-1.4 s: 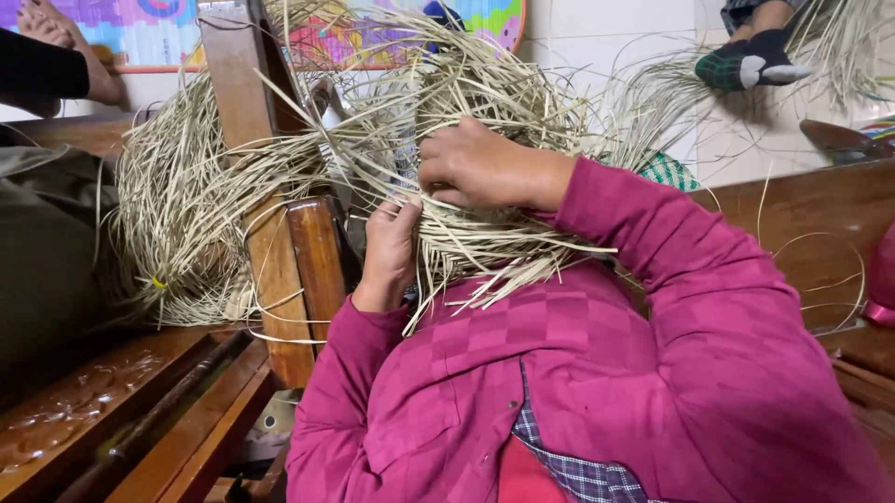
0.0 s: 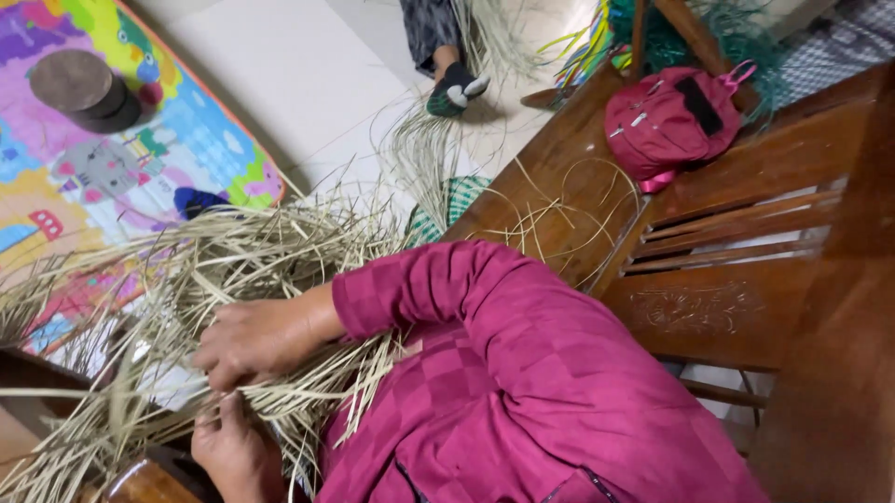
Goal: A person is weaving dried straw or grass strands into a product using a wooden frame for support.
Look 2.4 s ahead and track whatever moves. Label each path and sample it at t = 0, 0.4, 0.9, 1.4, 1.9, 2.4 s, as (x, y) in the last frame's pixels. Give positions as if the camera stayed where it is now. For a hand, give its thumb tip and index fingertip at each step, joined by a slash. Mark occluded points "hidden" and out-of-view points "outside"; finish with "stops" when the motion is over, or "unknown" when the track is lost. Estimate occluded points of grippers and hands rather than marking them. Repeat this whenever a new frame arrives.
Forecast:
partly woven straw piece: (252, 321) (245, 313) (258, 321) (260, 319) (267, 314) (272, 325)
left hand: (234, 391)/(230, 379) (228, 375)/(225, 371) (250, 364)/(247, 355) (239, 361)/(232, 361) (244, 362)/(243, 364) (237, 363)/(240, 363)
right hand: (240, 397)/(235, 385) (228, 413)/(213, 404) (210, 395)/(207, 385) (231, 380)/(225, 375) (245, 382)/(248, 365) (320, 460)/(313, 470)

